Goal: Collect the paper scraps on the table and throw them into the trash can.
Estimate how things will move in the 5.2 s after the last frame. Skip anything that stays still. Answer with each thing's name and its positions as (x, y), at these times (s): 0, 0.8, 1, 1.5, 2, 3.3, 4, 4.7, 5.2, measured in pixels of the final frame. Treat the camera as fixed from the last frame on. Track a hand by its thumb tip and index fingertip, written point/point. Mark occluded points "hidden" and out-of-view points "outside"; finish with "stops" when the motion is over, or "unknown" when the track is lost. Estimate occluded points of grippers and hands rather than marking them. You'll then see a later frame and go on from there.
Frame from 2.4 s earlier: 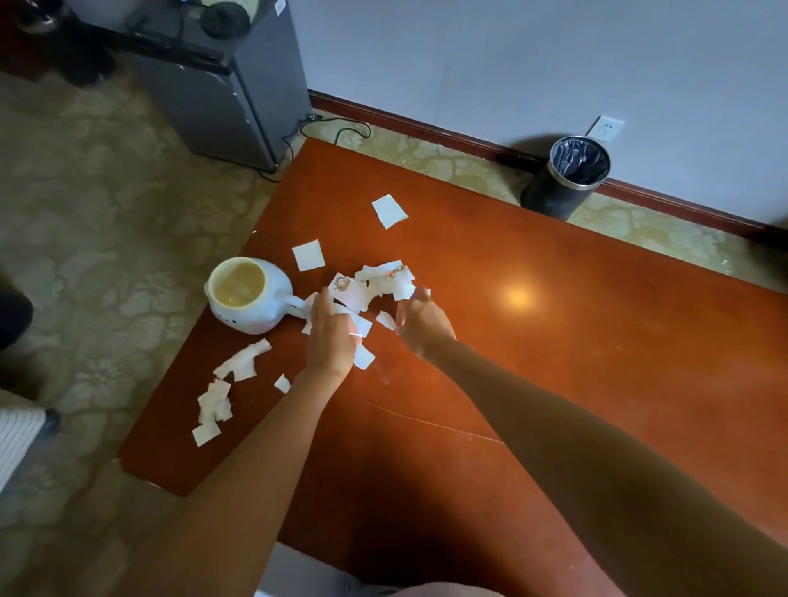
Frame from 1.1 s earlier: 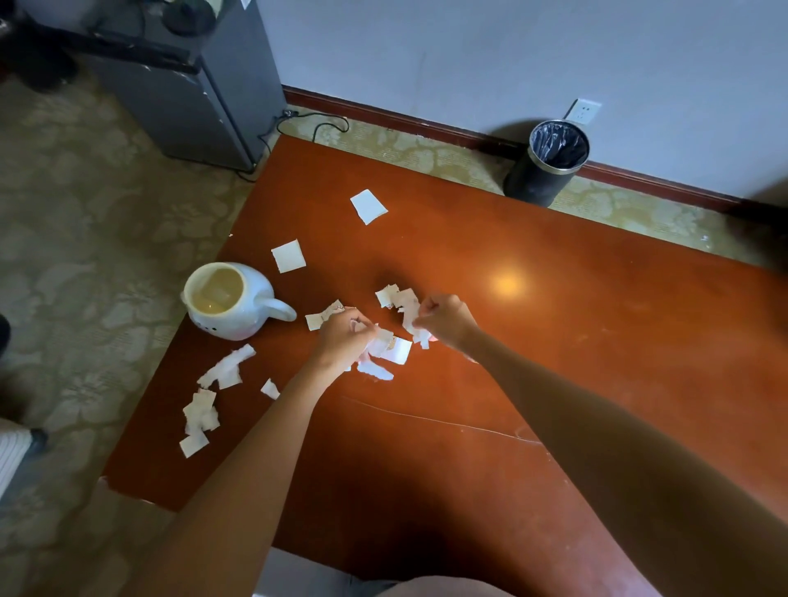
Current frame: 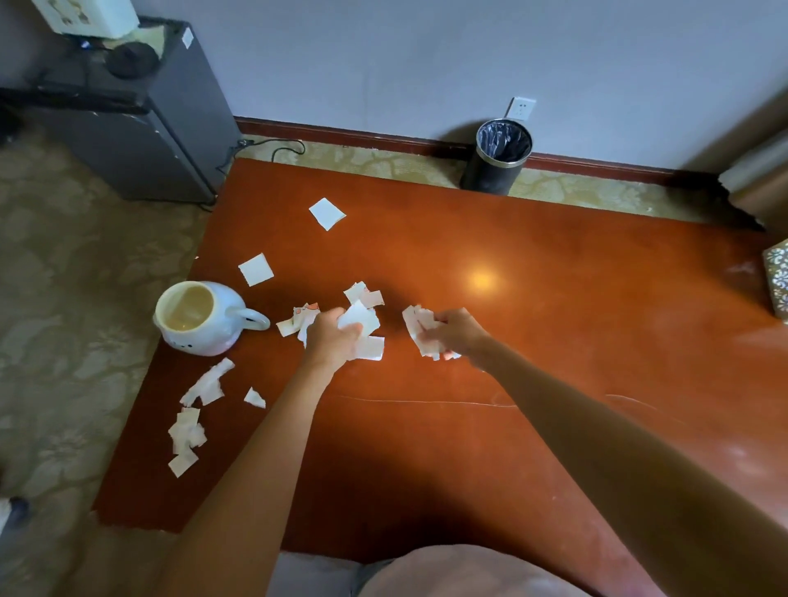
bunch of white paper scraps: (357, 320) outside outside outside outside outside hidden hidden hidden
bunch of white paper scraps: (425, 331) outside outside outside outside outside hidden hidden hidden
bunch of white paper scraps: (299, 321) (299, 321) (299, 321) (299, 321) (299, 321) (299, 321) (299, 321) (299, 321) (317, 331)
left hand: (356, 320)/(343, 312) outside/(781, 405) outside outside outside outside outside (374, 372)/(369, 363) (323, 338)/(286, 304)
right hand: (420, 333)/(423, 341) outside outside outside outside outside outside (437, 380)/(423, 372) (368, 350)/(364, 323)

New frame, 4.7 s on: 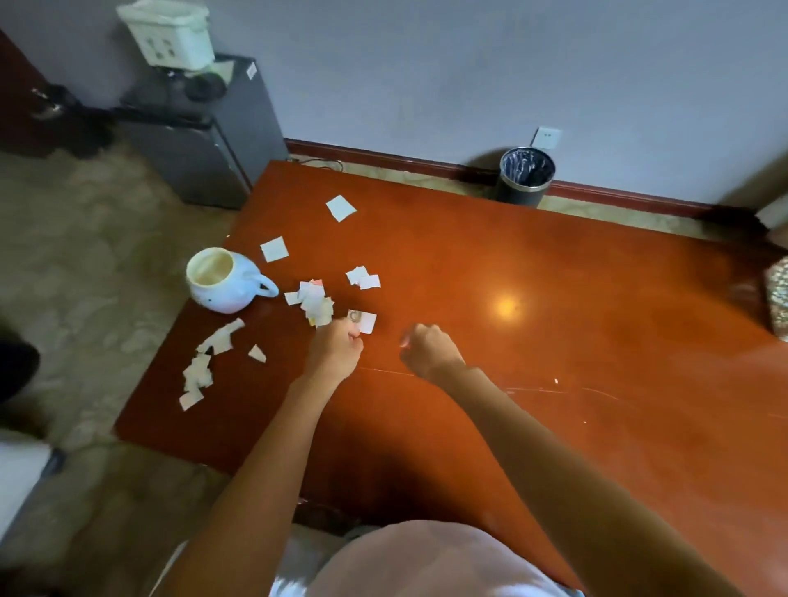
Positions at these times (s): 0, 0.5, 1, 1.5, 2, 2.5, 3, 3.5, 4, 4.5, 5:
bunch of white paper scraps: (311, 302) (322, 308) (332, 319) (336, 302) (333, 308) (328, 319) (335, 312) (350, 314) (553, 315) outside outside
bunch of printed paper scraps: (363, 278) (363, 278) (362, 322) (367, 285) (364, 299) (344, 307) (367, 285) (395, 295) (607, 345) outside outside
left hand: (357, 332)/(357, 328) (323, 309)/(296, 278) (329, 305)/(317, 288) (329, 271)/(318, 260) (320, 288)/(312, 281) (319, 305)/(312, 294) (334, 295)/(322, 279) (344, 293)/(338, 287) (555, 299)/(552, 294) outside outside
right hand: (414, 347)/(404, 342) (361, 323)/(361, 301) (362, 305)/(364, 303) (368, 281)/(355, 262) (363, 295)/(360, 289) (344, 302)/(339, 290) (362, 272)/(360, 272) (391, 283)/(393, 287) (617, 338)/(619, 351) outside outside

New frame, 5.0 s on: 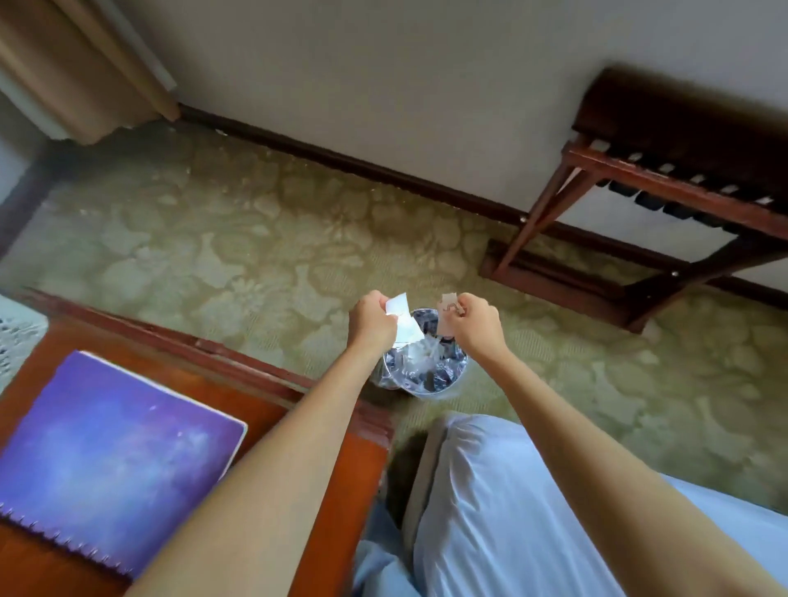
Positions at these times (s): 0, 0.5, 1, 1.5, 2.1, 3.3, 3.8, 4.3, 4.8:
bunch of white paper scraps: (403, 321) (420, 340) (416, 350) (416, 350) hidden hidden hidden hidden hidden
bunch of printed paper scraps: (448, 314) (448, 345) (429, 347) (429, 347) hidden hidden hidden hidden hidden
left hand: (387, 314)/(389, 308) (407, 331)/(412, 331) (405, 334)/(419, 332) (319, 253)/(331, 247) unknown
right hand: (461, 311)/(465, 321) (453, 342)/(452, 347) (444, 348)/(442, 341) (406, 257)/(400, 259) outside outside outside unknown

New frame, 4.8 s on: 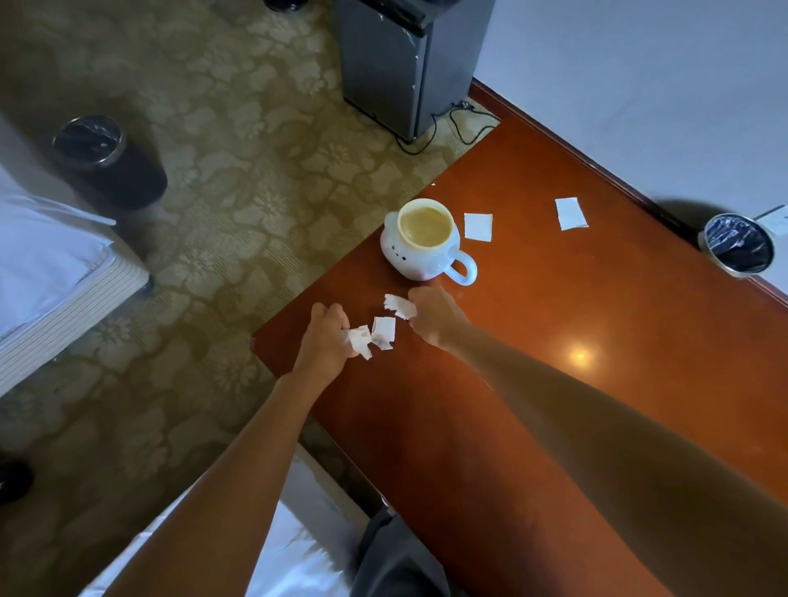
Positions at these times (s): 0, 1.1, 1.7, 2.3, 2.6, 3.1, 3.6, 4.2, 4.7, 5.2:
bunch of off-white paper scraps: (359, 341) (406, 331) (516, 225) (494, 233) (516, 249) (523, 208) (534, 202) (770, 401) outside outside
long torn paper scraps: (400, 306) (459, 313) (592, 227) (541, 212) (565, 252) (558, 204) (563, 207) outside outside outside
square white paper scrap: (570, 213) (570, 213) (570, 213) (557, 206) (585, 181) (585, 181) (584, 190) hidden hidden hidden
left hand: (354, 346)/(345, 328) (402, 322)/(397, 335) (507, 227)/(500, 220) (492, 235)/(480, 227) (517, 244)/(502, 245) (524, 202)/(510, 209) (534, 196)/(521, 201) (777, 397)/(777, 394) outside outside
right hand: (415, 315)/(411, 311) (461, 334)/(454, 330) (584, 239)/(584, 236) (561, 225)/(556, 221) (574, 260)/(567, 257) (571, 204)/(571, 210) (563, 208)/(561, 216) outside outside outside

